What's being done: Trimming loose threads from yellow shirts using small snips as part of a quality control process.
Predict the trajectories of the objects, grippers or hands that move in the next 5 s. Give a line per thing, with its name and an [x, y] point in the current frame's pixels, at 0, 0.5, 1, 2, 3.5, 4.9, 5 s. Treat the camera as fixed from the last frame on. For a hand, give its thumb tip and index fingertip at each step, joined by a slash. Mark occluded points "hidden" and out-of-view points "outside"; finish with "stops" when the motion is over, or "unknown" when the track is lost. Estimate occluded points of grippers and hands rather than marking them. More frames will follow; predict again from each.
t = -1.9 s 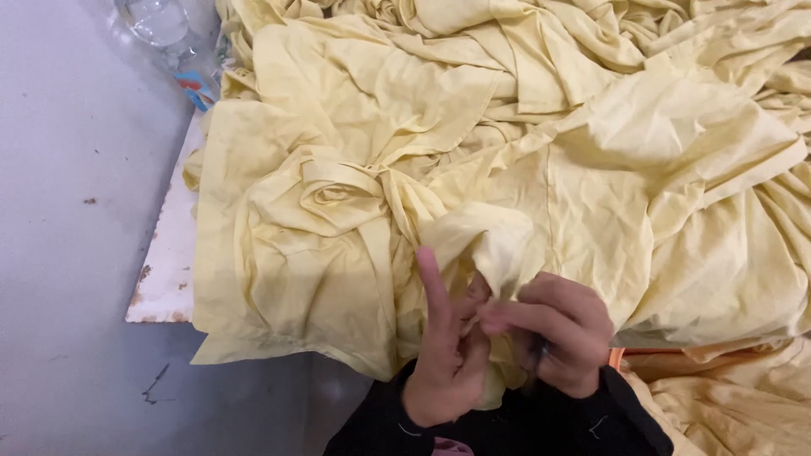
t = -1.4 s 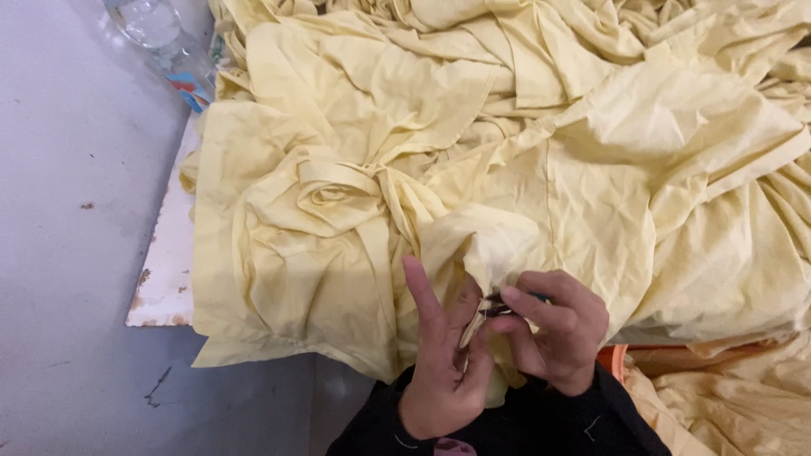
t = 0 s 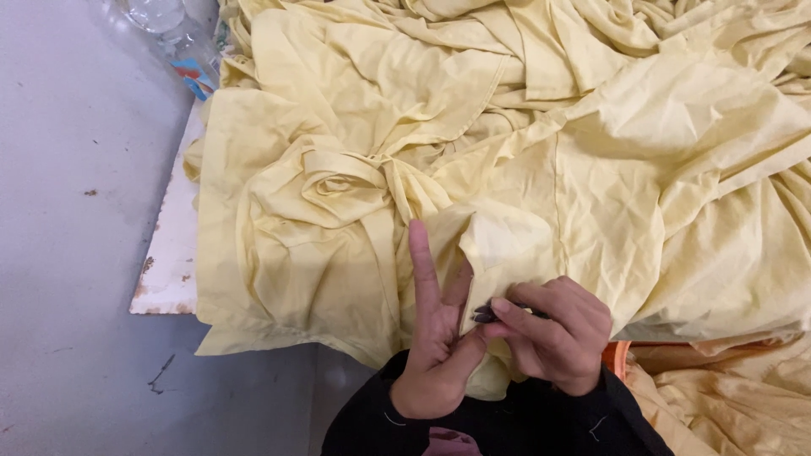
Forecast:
small black thread snips: [502, 313] [531, 302] [642, 131] [602, 110] [621, 143] [507, 150] [507, 151]
yellow shirt: [494, 241] [494, 240] [527, 206] [515, 176] [496, 150] [484, 146] [484, 148]
left hand: [496, 326]/[412, 229] [489, 321]/[415, 206] [511, 128]/[521, 132] [494, 122]/[503, 120] [500, 156]/[487, 87] [477, 159]/[459, 104] [476, 159]/[459, 102]
right hand: [487, 325]/[498, 303] [486, 300]/[509, 265] [607, 106]/[593, 123] [572, 87]/[567, 80] [602, 117]/[596, 125] [497, 158]/[498, 137] [498, 156]/[498, 140]

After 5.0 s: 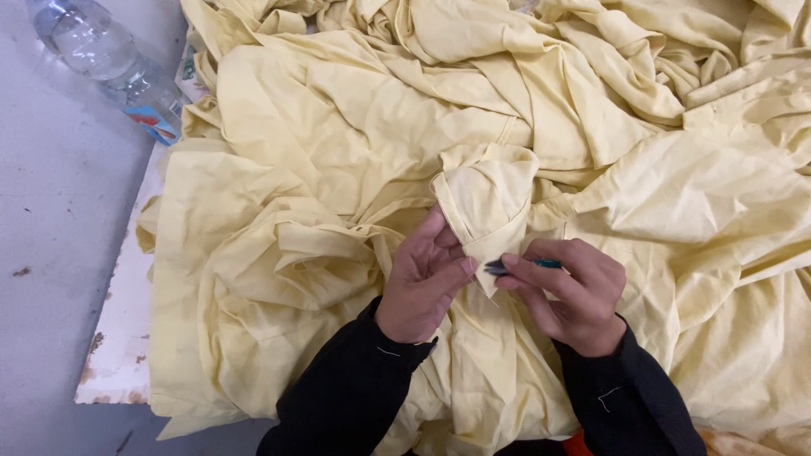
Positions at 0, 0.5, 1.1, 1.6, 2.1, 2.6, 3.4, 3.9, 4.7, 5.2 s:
small black thread snips: [513, 266] [550, 282] [524, 304] [541, 267] [561, 290] [641, 286] [661, 261] [556, 428] outside outside
yellow shirt: [485, 247] [498, 238] [504, 236] [493, 238] [497, 243] [502, 250] [538, 292] [499, 345] [488, 416] [478, 407]
left hand: [475, 260]/[457, 190] [507, 276]/[481, 197] [482, 244]/[467, 190] [481, 248]/[457, 187] [480, 252]/[452, 189] [496, 267]/[467, 206] [542, 305]/[523, 303] [473, 384]/[483, 363] outside outside
right hand: [502, 267]/[503, 253] [515, 254]/[507, 263] [501, 265]/[495, 265] [520, 275]/[538, 245] [538, 293]/[556, 263] [587, 288]/[587, 296] [609, 239]/[616, 242] [506, 393]/[516, 380] outside outside

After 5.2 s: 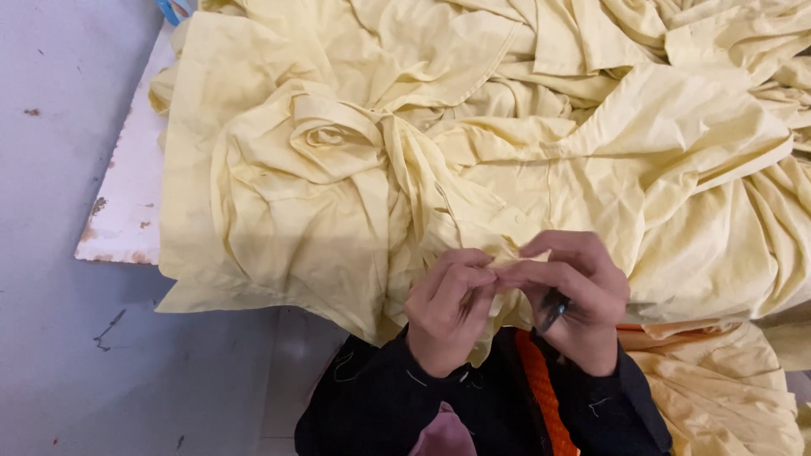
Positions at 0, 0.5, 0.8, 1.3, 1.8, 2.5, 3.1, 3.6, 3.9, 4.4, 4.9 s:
small black thread snips: [553, 309] [544, 290] [533, 283] [559, 310] [550, 286] [537, 285] [582, 247] [612, 258] [605, 246] [715, 282] [598, 298]
yellow shirt: [482, 222] [478, 226] [478, 225] [481, 225] [478, 224] [479, 223] [479, 226] [496, 247] [498, 252] [495, 257] [495, 228]
left hand: [494, 273]/[487, 282] [489, 282]/[476, 293] [489, 286]/[481, 299] [497, 285]/[493, 294] [498, 278]/[490, 269] [499, 281]/[492, 270] [487, 288]/[492, 280] [311, 234]/[260, 225] [489, 322]/[489, 289] [438, 315]/[445, 234] [498, 286]/[480, 235]
right hand: [504, 270]/[510, 271] [520, 294]/[553, 279] [520, 288]/[535, 274] [511, 285]/[521, 284] [527, 294]/[558, 261] [522, 288]/[544, 269] [549, 251]/[560, 206] [583, 258]/[567, 260] [564, 236]/[570, 220] [639, 292]/[637, 238] [576, 235]/[572, 237]

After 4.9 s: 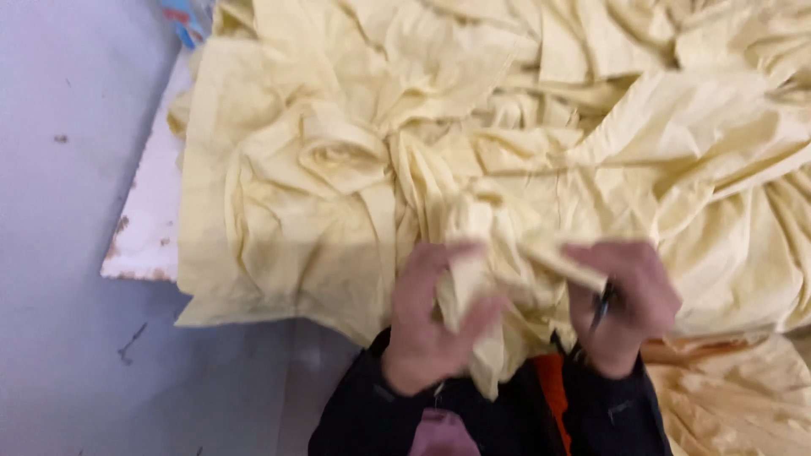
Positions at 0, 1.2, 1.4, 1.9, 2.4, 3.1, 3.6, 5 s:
small black thread snips: [602, 304] [613, 235] [582, 216] [591, 248] [562, 276] [603, 287] [588, 289] [664, 272]
yellow shirt: [494, 234] [505, 226] [504, 230] [498, 208] [498, 207] [517, 210] [518, 215] [518, 244]
left hand: [496, 293]/[478, 242] [463, 252]/[469, 257] [502, 228]/[472, 226] [456, 182]/[466, 178] [459, 182]/[483, 158] [531, 260]/[515, 225] [534, 272]/[511, 236] [465, 280]/[455, 299]
right hand: [578, 240]/[574, 242] [568, 210]/[590, 210] [551, 220]/[563, 181] [556, 233]/[550, 215] [553, 255]/[530, 247] [539, 260]/[554, 255] [544, 255]/[551, 258] [625, 244]/[618, 271]

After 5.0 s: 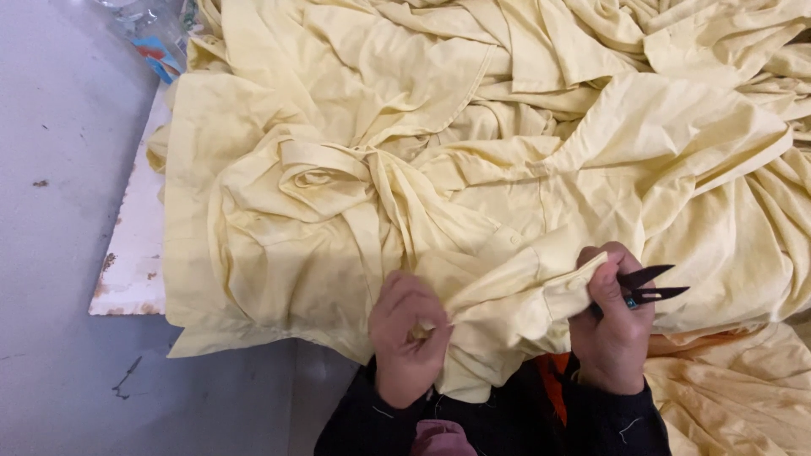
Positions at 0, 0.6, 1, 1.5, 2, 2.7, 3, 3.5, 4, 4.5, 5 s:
small black thread snips: [644, 286] [668, 280] [778, 281] [584, 277] [570, 227] [544, 137] [552, 120] [521, 132] [497, 119] [498, 125] [499, 127]
yellow shirt: [497, 266] [486, 273] [480, 246] [451, 252] [462, 157] [484, 162] [480, 159] [481, 165] [473, 160] [475, 170] [469, 165]
left hand: [447, 305]/[437, 327] [436, 310]/[434, 317] [424, 290]/[370, 251] [355, 197]/[361, 184] [391, 32]/[393, 1] [481, 127]/[469, 83] [485, 118]/[480, 119] [479, 138]/[482, 133] [466, 125]/[466, 127] [466, 135]/[468, 131] [450, 127]/[457, 116]
right hand: [602, 260]/[599, 286] [628, 249]/[619, 276] [719, 236]/[720, 238] [557, 262]/[545, 255] [555, 4]/outside [498, 145]/[479, 125] [511, 115]/[509, 81] [474, 126]/[476, 107] [475, 127]/[484, 104] [474, 124]/[477, 114] [479, 122]/[480, 112]

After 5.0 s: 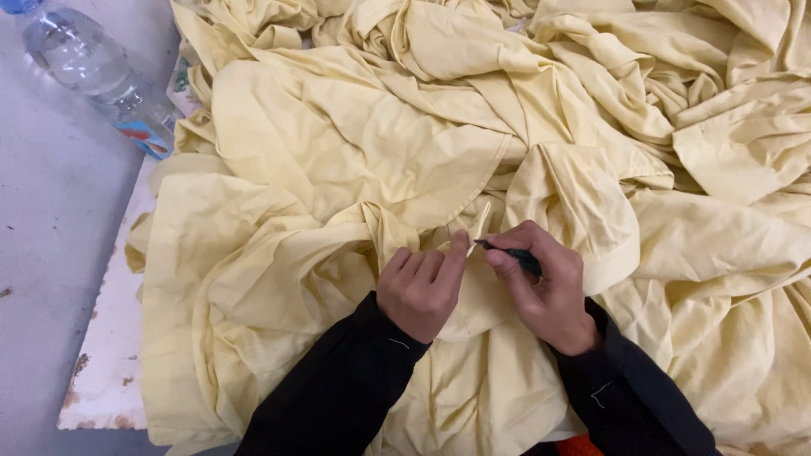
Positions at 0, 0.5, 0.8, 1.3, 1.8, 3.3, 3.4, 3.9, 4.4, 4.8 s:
small black thread snips: [513, 256] [548, 242] [549, 245] [549, 249] [522, 253] [523, 273] [523, 275] [616, 228] [578, 235] [648, 264]
yellow shirt: [479, 304] [485, 289] [492, 290] [488, 299] [480, 301] [454, 290] [445, 290] [508, 250] [478, 251] [489, 281]
left hand: [457, 246]/[465, 235] [459, 243]/[460, 248] [451, 241]/[452, 262] [476, 247]/[477, 240] [469, 242]/[471, 234] [384, 214]/[403, 214] [366, 209]/[377, 206] [539, 339]/[533, 316] [474, 272]/[469, 266] [485, 282]/[458, 281]
right hand: [491, 248]/[491, 235] [499, 236]/[497, 209] [502, 244]/[510, 262] [503, 243]/[542, 174] [492, 253]/[492, 233] [476, 288]/[488, 224] [470, 287]/[467, 281] [576, 224]/[555, 196] [539, 226]/[543, 194] [606, 219]/[607, 216]

